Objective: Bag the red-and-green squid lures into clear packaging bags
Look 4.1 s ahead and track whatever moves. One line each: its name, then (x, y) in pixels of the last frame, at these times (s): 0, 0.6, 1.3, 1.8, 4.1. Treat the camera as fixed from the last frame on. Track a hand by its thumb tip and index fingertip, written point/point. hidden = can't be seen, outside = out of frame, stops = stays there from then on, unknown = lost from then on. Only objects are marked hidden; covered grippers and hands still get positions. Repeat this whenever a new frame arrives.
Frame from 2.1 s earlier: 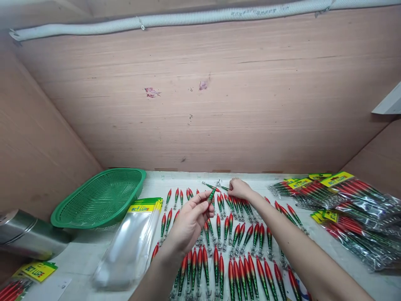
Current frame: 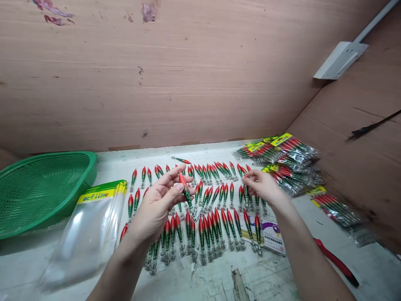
red-and-green squid lure: (186, 190) (135, 176) (152, 182) (169, 200) hidden
red-and-green squid lure: (182, 161) (180, 161) (184, 166) (208, 209) (267, 289)
left hand: (183, 183)/(183, 167) (130, 167)/(127, 152) (147, 172)/(147, 157) (166, 193)/(170, 171) (59, 232)/(54, 229)
right hand: (239, 177)/(243, 177) (184, 163)/(186, 159) (186, 172)/(190, 171) (217, 209)/(210, 209) (264, 297)/(260, 268)

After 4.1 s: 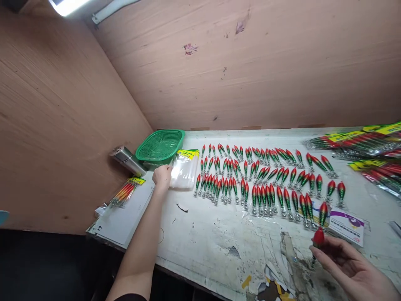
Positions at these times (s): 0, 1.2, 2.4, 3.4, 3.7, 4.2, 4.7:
red-and-green squid lure: (318, 242) (260, 217) (254, 201) (254, 210) (249, 204) (237, 211) (238, 211)
clear bag with yellow header: (182, 171) (219, 192) (229, 199) (232, 198) (240, 200) (234, 204) (239, 202)
left hand: (172, 165)/(169, 164) (231, 198)/(235, 200) (251, 207)/(246, 208) (237, 197)/(258, 201) (248, 202)/(266, 207) (231, 203)/(240, 203) (242, 207)/(236, 202)
right hand: (313, 249)/(315, 238) (267, 225)/(257, 211) (276, 224)/(278, 215) (286, 222)/(281, 216) (282, 224)/(273, 213) (265, 229)/(259, 219) (260, 234)/(256, 223)

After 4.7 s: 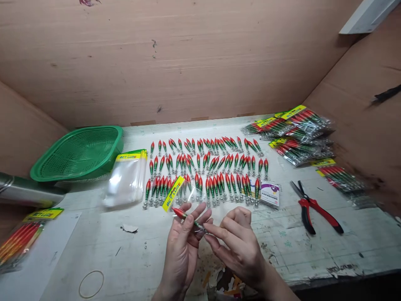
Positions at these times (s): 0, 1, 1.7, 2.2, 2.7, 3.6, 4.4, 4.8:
red-and-green squid lure: (188, 220) (190, 216) (188, 215) (191, 215) (191, 215) (190, 215) (191, 213) (199, 219)
clear bag with yellow header: (189, 207) (191, 206) (190, 205) (194, 206) (193, 205) (192, 206) (193, 204) (200, 208)
red-and-green squid lure: (249, 187) (252, 186) (234, 227) (234, 233) (239, 222) (193, 210) (194, 208) (202, 213)
red-and-green squid lure: (258, 190) (258, 190) (258, 190) (258, 190) (258, 190) (258, 190) (267, 214) (219, 206)
left hand: (191, 213)/(188, 206) (191, 208)/(193, 199) (190, 209)/(191, 199) (193, 209)/(194, 199) (193, 208)/(193, 199) (195, 205)/(195, 198) (194, 204)/(195, 197) (203, 208)/(204, 198)
right hand: (210, 237)/(204, 230) (254, 190)/(257, 193) (258, 235)/(260, 235) (254, 249)/(253, 246) (273, 242)/(274, 241) (244, 223)/(239, 215) (296, 239)/(298, 229) (240, 224)/(236, 214)

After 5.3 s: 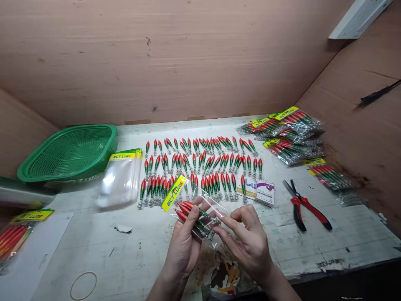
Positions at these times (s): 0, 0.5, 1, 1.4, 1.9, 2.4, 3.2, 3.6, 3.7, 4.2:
red-and-green squid lure: (190, 223) (192, 222) (183, 221) (184, 219) (188, 221) (189, 224) (221, 269) stops
clear bag with yellow header: (193, 211) (195, 211) (184, 209) (186, 208) (192, 209) (193, 211) (175, 206) (167, 211) (173, 207) (168, 208)
red-and-green squid lure: (194, 217) (195, 216) (187, 214) (187, 213) (192, 215) (194, 217) (268, 258) stops
red-and-green squid lure: (199, 212) (199, 211) (189, 209) (190, 207) (195, 209) (197, 211) (230, 222) stops
red-and-green squid lure: (243, 186) (243, 186) (244, 186) (260, 189) (219, 216) (201, 205) (236, 216) stops
left hand: (199, 205)/(200, 199) (201, 205)/(201, 199) (190, 204)/(190, 199) (191, 204)/(191, 198) (196, 205)/(198, 199) (199, 206)/(200, 199) (183, 205)/(184, 197) (174, 205)/(176, 198) stops
right hand: (222, 225)/(216, 209) (224, 226)/(221, 226) (245, 198)/(248, 202) (264, 207)/(267, 210) (246, 238)/(239, 234) (222, 225)/(213, 210) (249, 215)/(247, 216) (248, 261)/(250, 259) (237, 283)/(237, 280) (229, 279)/(228, 277)

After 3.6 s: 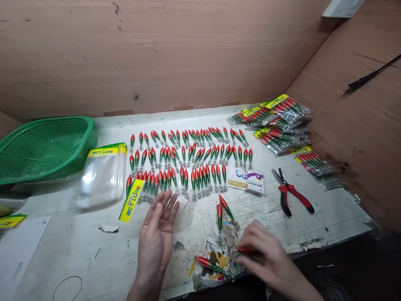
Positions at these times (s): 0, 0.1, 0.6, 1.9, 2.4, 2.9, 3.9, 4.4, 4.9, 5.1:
red-and-green squid lure: (210, 265) (208, 262) (209, 261) (198, 211) (205, 213) (216, 218) (205, 231) (214, 199) (212, 198) (200, 201)
clear bag with yellow header: (154, 207) (159, 203) (155, 204) (171, 203) (176, 202) (177, 202) (159, 197) (172, 200) (168, 199) (175, 197)
left hand: (160, 200)/(163, 193) (163, 201)/(166, 194) (163, 202)/(164, 192) (189, 204)/(185, 198) (191, 201)/(187, 196) (196, 202)/(191, 196) (172, 199)/(175, 192) (180, 197)/(184, 194) (183, 197)/(188, 193) (192, 201)/(196, 196)
right hand: (236, 248)/(239, 247) (226, 269)/(227, 266) (219, 265)/(218, 264) (207, 214)/(200, 210) (225, 224)/(218, 215) (225, 238)/(229, 226) (205, 267)/(203, 265) (241, 205)/(243, 197) (239, 202)/(237, 197) (225, 208)/(226, 200)

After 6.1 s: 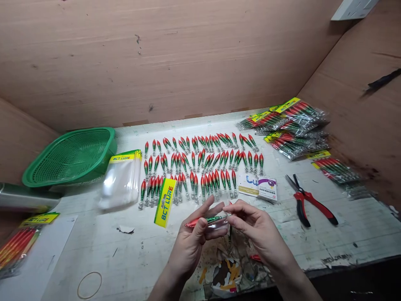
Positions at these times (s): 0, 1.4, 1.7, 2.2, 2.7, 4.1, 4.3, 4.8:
red-and-green squid lure: (204, 222) (190, 218) (188, 216) (189, 219) (191, 219) (179, 217) (183, 219) (187, 217)
clear bag with yellow header: (187, 209) (194, 209) (192, 208) (191, 208) (195, 208) (181, 209) (185, 210) (189, 209)
red-and-green squid lure: (258, 258) (268, 259) (264, 251) (210, 216) (203, 208) (182, 211) (185, 212) (190, 211)
red-and-green squid lure: (236, 214) (236, 214) (236, 214) (236, 214) (236, 214) (237, 215) (240, 215) (252, 230)
left hand: (205, 217)/(212, 200) (197, 203)/(201, 192) (195, 203)/(200, 193) (193, 205)/(197, 193) (194, 205)/(204, 192) (184, 204)/(192, 191) (188, 204)/(197, 193) (191, 203)/(202, 191)
right hand: (228, 217)/(223, 212) (293, 267)/(285, 261) (296, 264)/(289, 254) (238, 230)/(231, 216) (224, 227)/(227, 226) (246, 237)/(251, 235) (255, 236)/(253, 231) (294, 258)/(284, 239)

